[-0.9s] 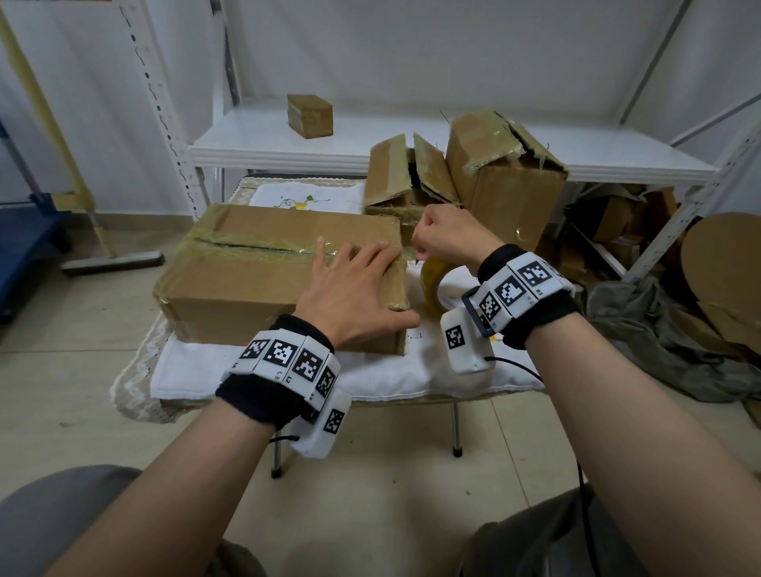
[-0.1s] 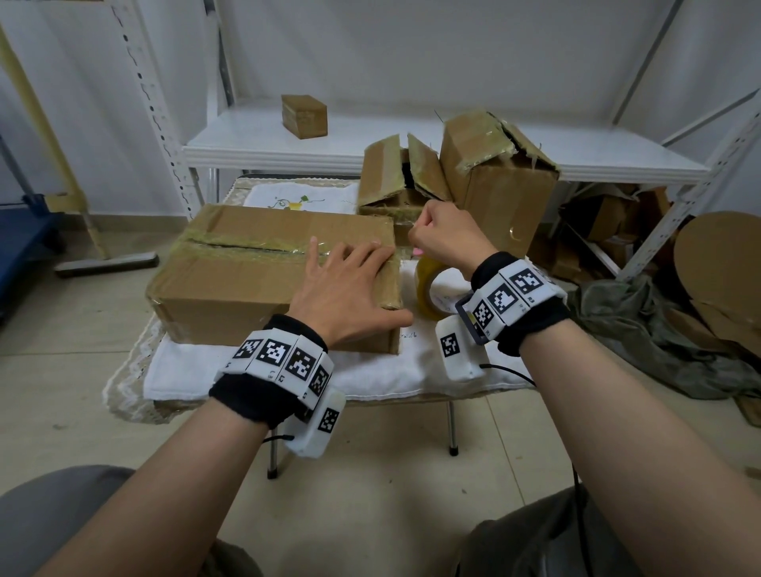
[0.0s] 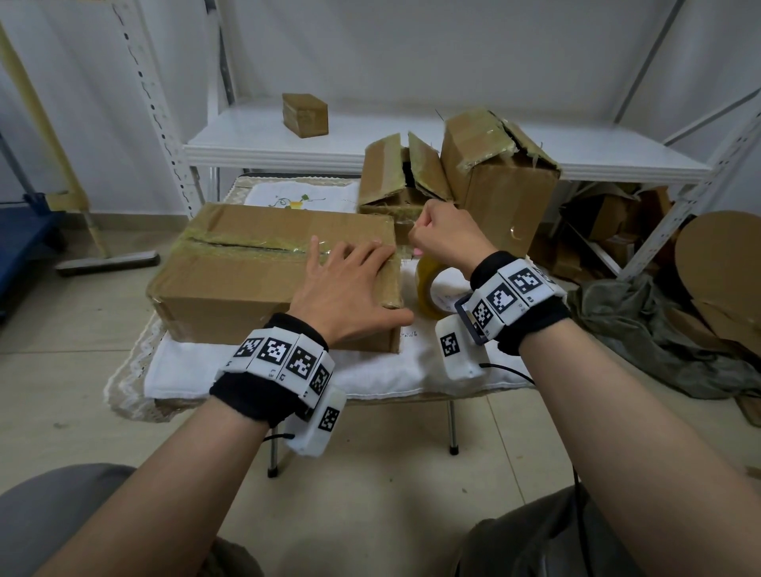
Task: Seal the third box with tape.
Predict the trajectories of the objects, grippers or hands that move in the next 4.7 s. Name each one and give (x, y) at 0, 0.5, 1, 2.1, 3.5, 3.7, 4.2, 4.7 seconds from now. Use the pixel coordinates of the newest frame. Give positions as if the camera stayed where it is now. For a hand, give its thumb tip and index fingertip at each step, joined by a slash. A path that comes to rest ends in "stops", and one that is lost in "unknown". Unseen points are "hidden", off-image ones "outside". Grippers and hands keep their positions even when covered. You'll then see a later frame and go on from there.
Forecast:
yellowish tape roll: (442, 285) (442, 285) (442, 285) (459, 282) (421, 290) stops
small pink cutter: (416, 252) (434, 250) (456, 208) (499, 294) stops
left hand: (416, 309)/(395, 241) (415, 309)/(393, 242) (416, 311)/(407, 271) (416, 315)/(405, 269) (424, 309)/(392, 247) (426, 310)/(392, 249) (432, 317)/(394, 250) (427, 308)/(396, 241)
right hand: (420, 238)/(414, 233) (432, 232)/(429, 230) (457, 202)/(450, 200) (428, 257)/(440, 266) (402, 255)/(402, 242) (410, 263)/(401, 245) (409, 264)/(404, 246) (391, 251)/(406, 241)

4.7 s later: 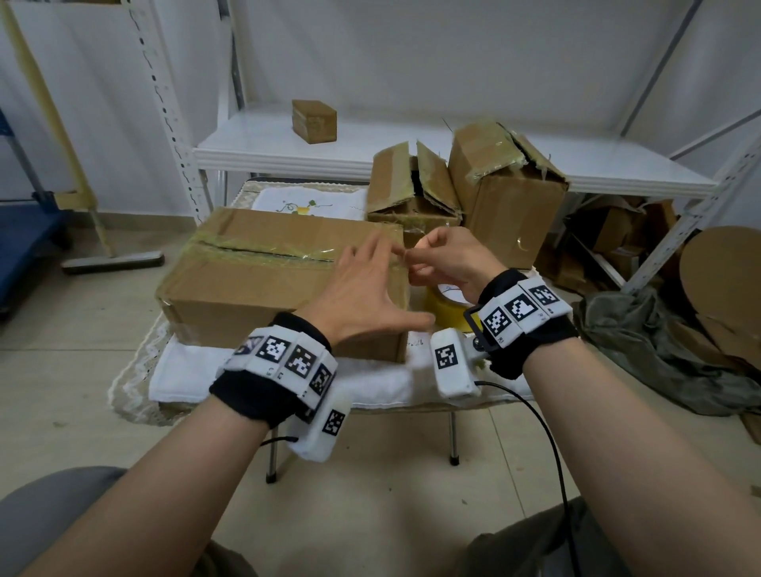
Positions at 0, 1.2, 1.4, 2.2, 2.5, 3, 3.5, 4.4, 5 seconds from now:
long cardboard box with white label: (285, 281) (301, 281) (289, 266) (277, 158) (290, 200) (290, 263) (298, 254) (292, 227) (297, 194)
left hand: (434, 318)/(404, 250) (219, 232)/(194, 251) (200, 214)/(182, 241) (183, 127)/(229, 161) (223, 175)/(251, 195) (283, 274)/(251, 203) (229, 270)/(238, 227) (211, 237)/(211, 261) (225, 186)/(229, 208)
right hand: (399, 259)/(414, 250) (376, 256)/(389, 265) (373, 246)/(386, 244) (326, 228)/(369, 124) (325, 273)/(309, 166) (287, 295)/(287, 262) (373, 229)/(353, 184) (366, 227)/(372, 248) (350, 199)/(349, 211)

